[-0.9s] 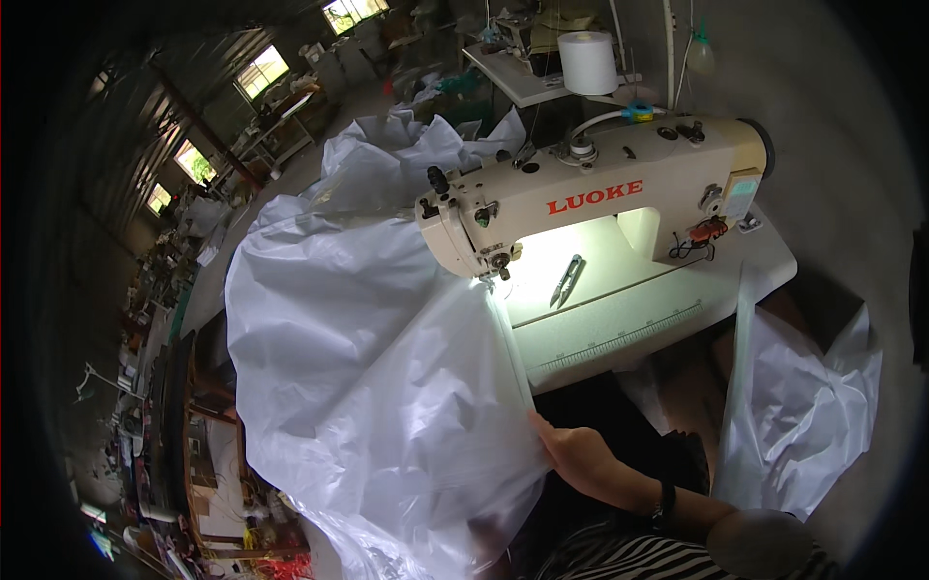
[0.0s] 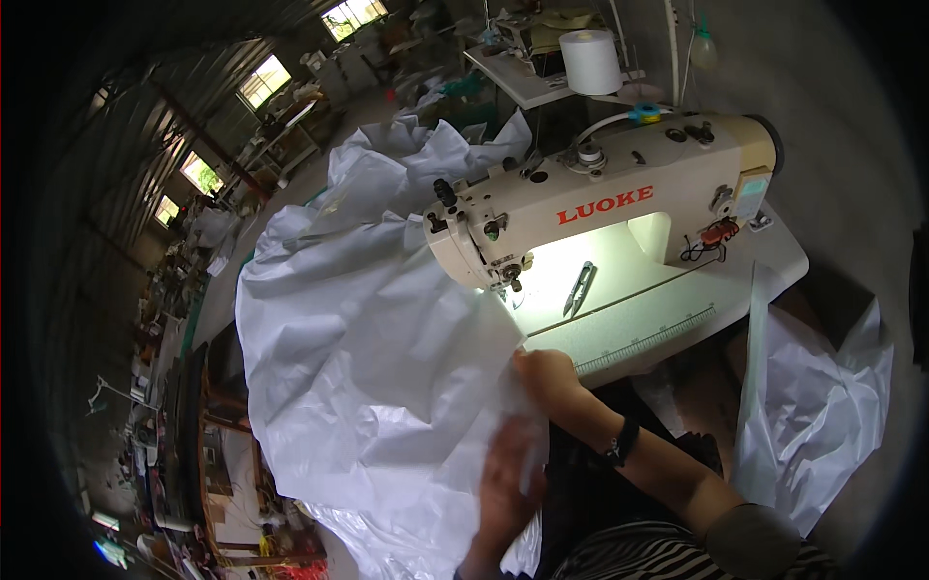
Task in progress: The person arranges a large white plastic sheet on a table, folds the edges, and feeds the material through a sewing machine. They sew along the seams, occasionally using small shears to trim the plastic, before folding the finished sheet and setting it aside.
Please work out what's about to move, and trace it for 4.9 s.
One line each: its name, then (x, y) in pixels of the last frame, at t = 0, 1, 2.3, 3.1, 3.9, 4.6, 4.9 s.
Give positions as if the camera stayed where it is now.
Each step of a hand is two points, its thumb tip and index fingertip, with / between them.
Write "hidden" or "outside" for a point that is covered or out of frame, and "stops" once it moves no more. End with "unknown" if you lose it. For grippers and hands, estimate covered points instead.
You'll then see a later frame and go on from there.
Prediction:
large white plastic sheet: (395, 362) (381, 342) (350, 308) (366, 379) (350, 359) (392, 364) (402, 373)
small metal thread shears: (579, 289) (579, 289) (596, 255) stops
left hand: (545, 467)/(531, 433) (405, 351)/(399, 339) (391, 347)/(378, 325) (507, 558)/(504, 536) (319, 450)/(278, 425) (461, 482)/(453, 470) (329, 505)/(320, 497)
right hand: (531, 372)/(528, 372) (514, 341)/(502, 316) (607, 292)/(607, 261) (466, 453)/(461, 451) (389, 423)/(390, 430) (599, 490)/(591, 463) (581, 532)/(582, 530)

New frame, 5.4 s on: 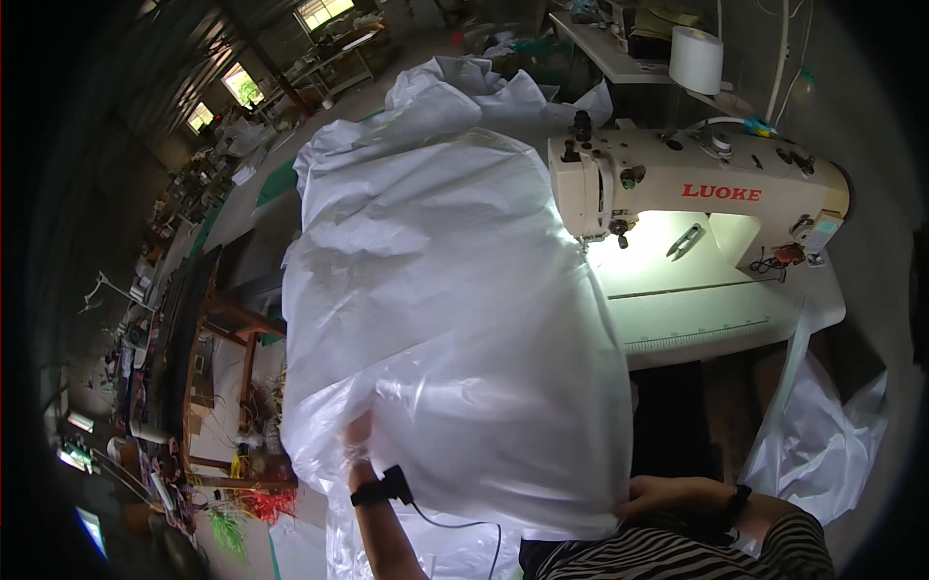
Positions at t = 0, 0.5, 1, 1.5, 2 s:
left hand: (383, 414)/(367, 394) (555, 562)/(572, 546) (429, 465)/(428, 459) (628, 522)/(625, 518) (368, 359)/(346, 303)
right hand: (615, 518)/(603, 511) (613, 425)/(602, 423) (607, 430)/(593, 434) (607, 421)/(599, 410) (604, 421)/(607, 430)

